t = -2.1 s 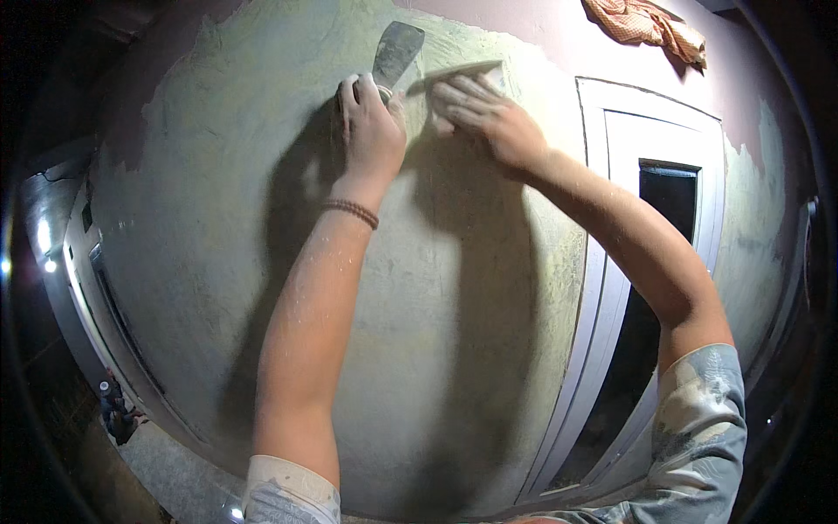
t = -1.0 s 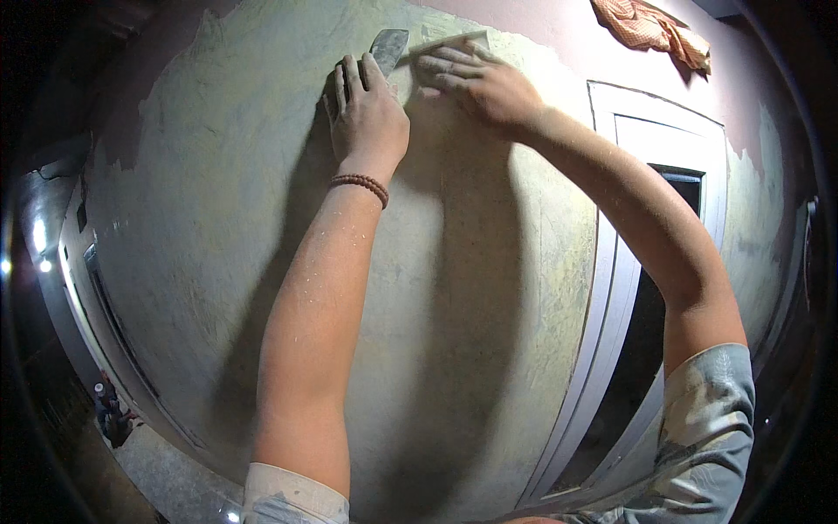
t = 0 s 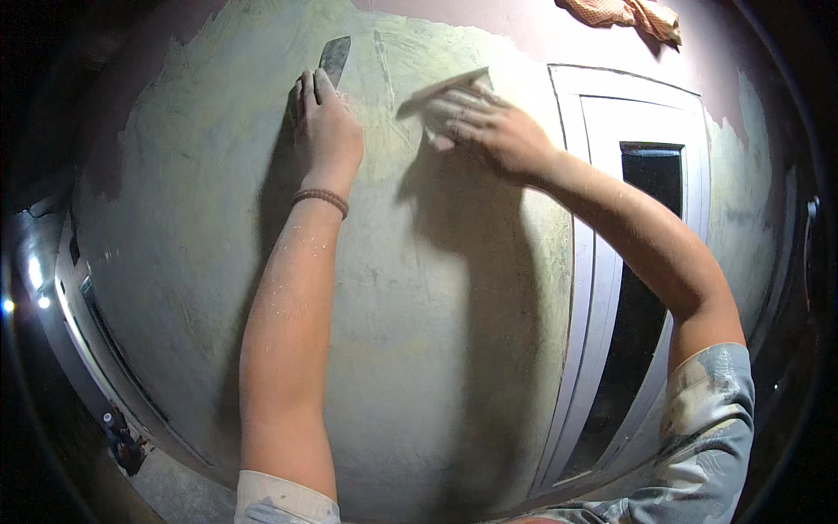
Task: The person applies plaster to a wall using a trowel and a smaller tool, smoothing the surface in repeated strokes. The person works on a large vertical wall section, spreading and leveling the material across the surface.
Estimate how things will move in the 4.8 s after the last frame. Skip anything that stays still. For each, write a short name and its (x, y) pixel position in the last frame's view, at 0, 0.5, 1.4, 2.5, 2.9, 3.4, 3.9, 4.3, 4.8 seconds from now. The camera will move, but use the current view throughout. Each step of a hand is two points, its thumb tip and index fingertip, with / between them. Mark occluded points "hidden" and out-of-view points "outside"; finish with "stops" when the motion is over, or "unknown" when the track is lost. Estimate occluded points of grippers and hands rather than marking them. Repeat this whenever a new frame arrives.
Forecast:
metal putty knife: (331, 71) (367, 62) (376, 84) (378, 87) (371, 98) (375, 86) (378, 81) stops
folded reddish sandpaper sheet: (449, 105) (520, 39) (508, 165) (518, 210) (528, 262) (547, 255) (548, 260) (548, 235) (561, 179)
left hand: (341, 93)/(315, 70) (368, 92)/(348, 60) (373, 116)/(362, 80) (377, 107)/(369, 72) stops
right hand: (463, 121)/(438, 101) (485, 83)/(472, 58) (514, 182)/(488, 158) (526, 232)/(508, 218) (532, 279)/(518, 261) (535, 266)/(530, 240) (532, 257)/(531, 235) (531, 238)/(531, 214) (555, 201)/(544, 175)

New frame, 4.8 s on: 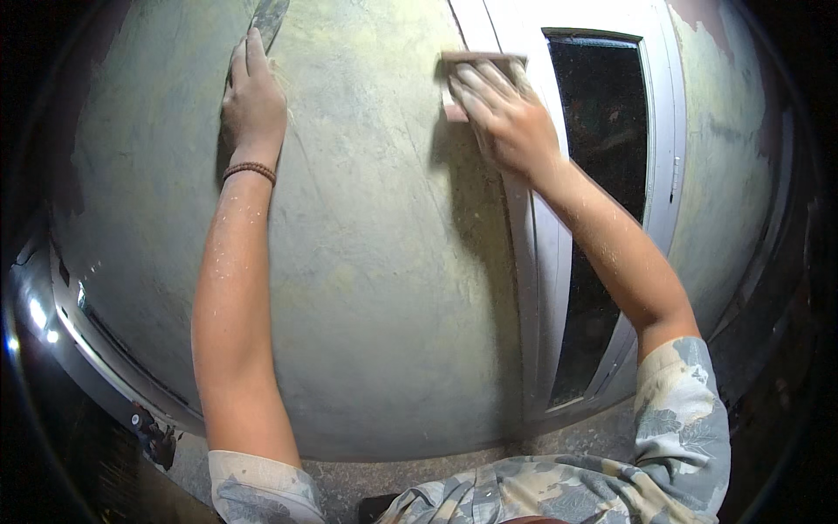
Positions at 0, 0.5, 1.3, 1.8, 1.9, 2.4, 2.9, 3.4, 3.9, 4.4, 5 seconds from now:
metal putty knife: (264, 30) (266, 30) (270, 29) (270, 33) (271, 33) (273, 32) (276, 30) (230, 66) (221, 69) (217, 69) (212, 70)
folded reddish sandpaper sheet: (481, 83) (464, 21) (447, 7) (434, 4) (430, 91) (422, 8) outside outside (307, 94) (288, 26) outside
left hand: (267, 60)/(250, 30) (268, 61)/(252, 33) (269, 62)/(254, 32) (270, 60)/(255, 30) (272, 60)/(257, 30) (267, 66)/(250, 30) (268, 65)/(254, 29) (234, 99)/(219, 71) (231, 96)/(211, 73) stops
right hand: (477, 107)/(459, 81) (470, 59)/(447, 35) (462, 49)/(429, 27) (441, 42)/(408, 24) (444, 91)/(407, 76) (434, 49)/(401, 34) outside (363, 23)/(333, 9) (315, 95)/(294, 80) (310, 43)/(277, 37) (300, 16)/(297, 5)

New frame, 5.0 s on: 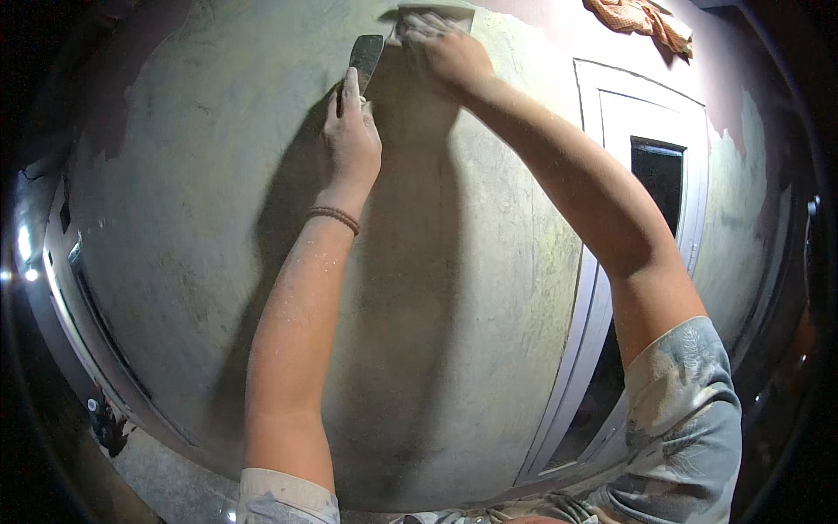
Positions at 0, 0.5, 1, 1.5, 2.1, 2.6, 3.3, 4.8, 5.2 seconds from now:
metal putty knife: (361, 69) (367, 71) (366, 73) (374, 74) (367, 75) (367, 74) (380, 77) (446, 89) (450, 85)
folded reddish sandpaper sheet: (432, 25) (549, 66) (470, 83) (474, 101) (488, 27) (536, 56) (544, 281) (526, 132) (539, 102)
left hand: (368, 102)/(351, 69) (369, 107)/(355, 73) (365, 106)/(351, 72) (370, 107)/(359, 74) (367, 108)/(355, 74) (365, 108)/(355, 73) (377, 110)/(373, 74) (432, 118)/(438, 79) (436, 117)/(442, 78)
right hand: (438, 59)/(434, 46) (519, 73)/(514, 53) (461, 82)/(442, 57) (479, 114)/(455, 95) (460, 76)/(449, 53) (529, 87)/(516, 68) (537, 269)/(531, 250) (530, 157)/(512, 133) (538, 124)/(518, 100)

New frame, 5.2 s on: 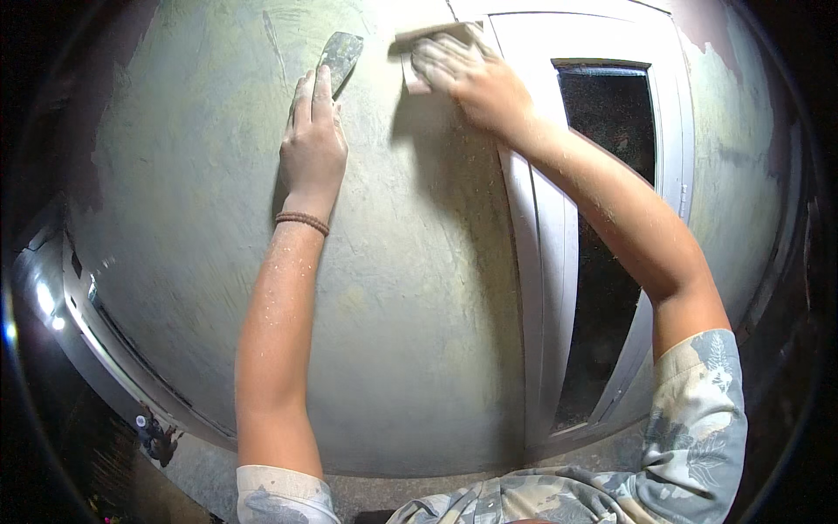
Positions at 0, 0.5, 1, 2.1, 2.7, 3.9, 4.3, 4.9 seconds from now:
metal putty knife: (335, 71) (331, 64) (326, 68) (310, 61) (305, 80) hidden (438, 364) (495, 408)
folded reddish sandpaper sheet: (439, 55) outside (425, 9) (412, 66) (417, 71) (548, 434) (552, 437) hidden
left hand: (331, 105)/(323, 68) (328, 103)/(319, 63) (321, 104)/(314, 67) (308, 95)/(297, 61) (297, 92)/(285, 60) (307, 92)/(293, 60) (441, 372)/(422, 348) (504, 427)/(486, 410)
right hand: (442, 78)/(416, 60) (442, 34)/(426, 10) (436, 37)/(427, 21) (423, 101)/(395, 86) (429, 104)/(405, 85) (546, 441)/(543, 434) (548, 439)/(549, 435) (483, 455)/(491, 447)

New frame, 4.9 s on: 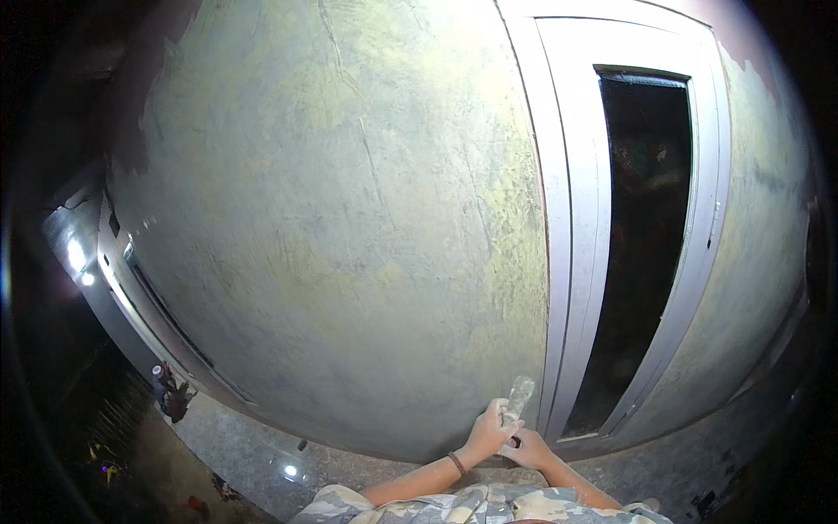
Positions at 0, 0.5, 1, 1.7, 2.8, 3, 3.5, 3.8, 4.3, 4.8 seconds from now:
metal putty knife: (516, 403) (543, 416) (584, 368) (571, 393) (440, 413) (440, 407) (441, 411) (443, 409) (421, 381) (410, 352)
folded reddish sandpaper sheet: hidden hidden hidden hidden (477, 430) (482, 420) (480, 427) (473, 427) (507, 227) (484, 327)
left hand: (520, 423)/(507, 404) (396, 106)/(347, 69) (523, 254)/(545, 205) (508, 378)/(522, 356) (461, 424)/(468, 419) (465, 411)/(470, 400) (462, 419)/(465, 408) (459, 420)/(462, 408) (437, 390)/(437, 382) (419, 350)/(431, 359)
right hand: (496, 447)/(505, 440) (514, 448)/(522, 445) (544, 398)/(551, 392) (532, 419)/(541, 416) (503, 423)/(496, 410) (517, 419)/(501, 413) (496, 421)/(486, 416) (486, 408)/(472, 405) (485, 256)/(468, 217) (482, 344)/(459, 326)

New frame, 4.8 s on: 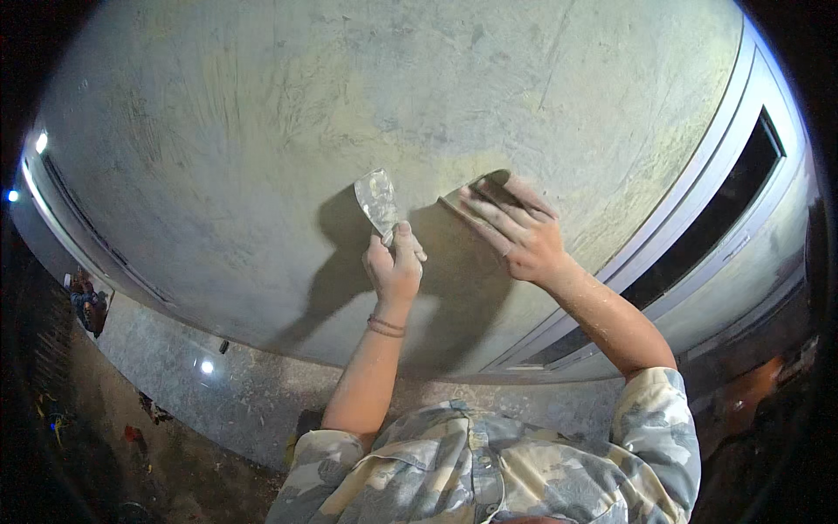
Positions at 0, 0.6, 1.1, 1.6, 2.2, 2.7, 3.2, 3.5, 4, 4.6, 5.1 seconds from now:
metal putty knife: (385, 223) (379, 225) (379, 225) (377, 223) (376, 220) (374, 222) (368, 220) stops
folded reddish sandpaper sheet: (501, 206) (483, 196) (472, 211) (509, 129) (476, 203) (582, 102) (491, 117) (507, 70) (435, 159) (423, 103) (543, 43)
left hand: (400, 221)/(408, 236) (396, 223)/(402, 230) (389, 222)/(401, 227) (390, 225)/(402, 225) (390, 220)/(400, 225) (389, 222)/(401, 228) (381, 218)/(391, 223) (380, 211)/(391, 211) (379, 212)/(375, 207) (382, 213)/(382, 208) (377, 212)/(392, 220)
right hand: (492, 226)/(471, 197) (487, 219)/(466, 181) (471, 233)/(445, 206) (480, 203)/(460, 163) (481, 225)/(456, 195) (522, 172)/(518, 127) (475, 167)/(452, 130) (479, 133)/(463, 93) (434, 187)/(405, 160) (419, 141)/(382, 110) (500, 109)/(493, 67)

